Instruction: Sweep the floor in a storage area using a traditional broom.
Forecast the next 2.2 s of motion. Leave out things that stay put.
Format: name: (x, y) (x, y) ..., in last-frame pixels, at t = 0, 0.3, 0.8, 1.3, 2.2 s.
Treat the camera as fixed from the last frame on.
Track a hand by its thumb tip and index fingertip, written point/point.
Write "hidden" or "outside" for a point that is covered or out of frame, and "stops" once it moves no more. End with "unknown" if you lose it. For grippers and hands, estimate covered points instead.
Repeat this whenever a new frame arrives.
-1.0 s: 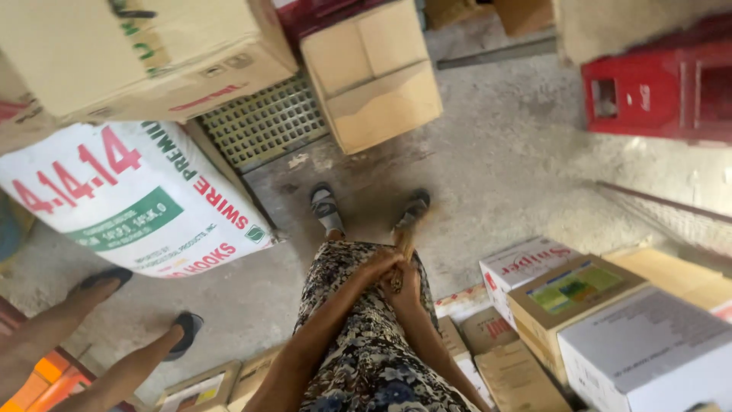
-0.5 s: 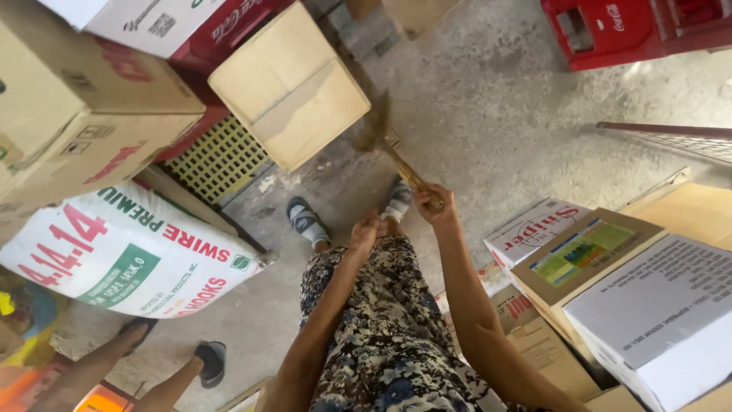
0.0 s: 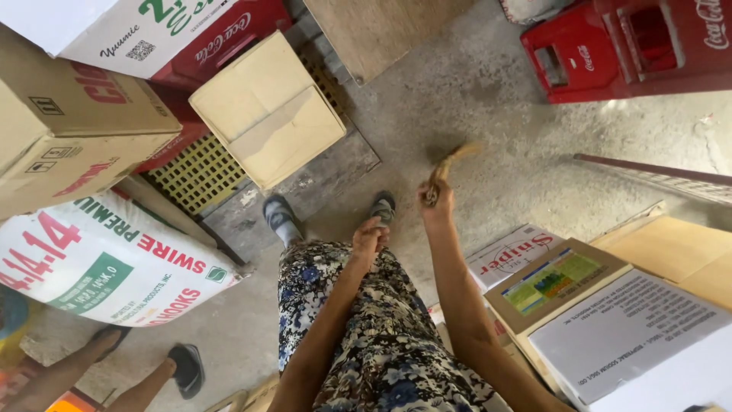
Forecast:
short straw broom: (444, 169) (393, 115) (376, 100) (386, 96) (386, 96)
plain tan cardboard box: (268, 110) (268, 110) (268, 110) (268, 104) (249, 104)
left hand: (379, 229)/(379, 220) (357, 217)/(357, 207) (276, 208)/(280, 208) (265, 168)/(252, 174) (245, 150)/(223, 144)
right hand: (436, 177)/(434, 175) (419, 98)/(406, 96) (417, 84)/(400, 84) (346, 119)/(356, 111) (330, 114)/(339, 102)

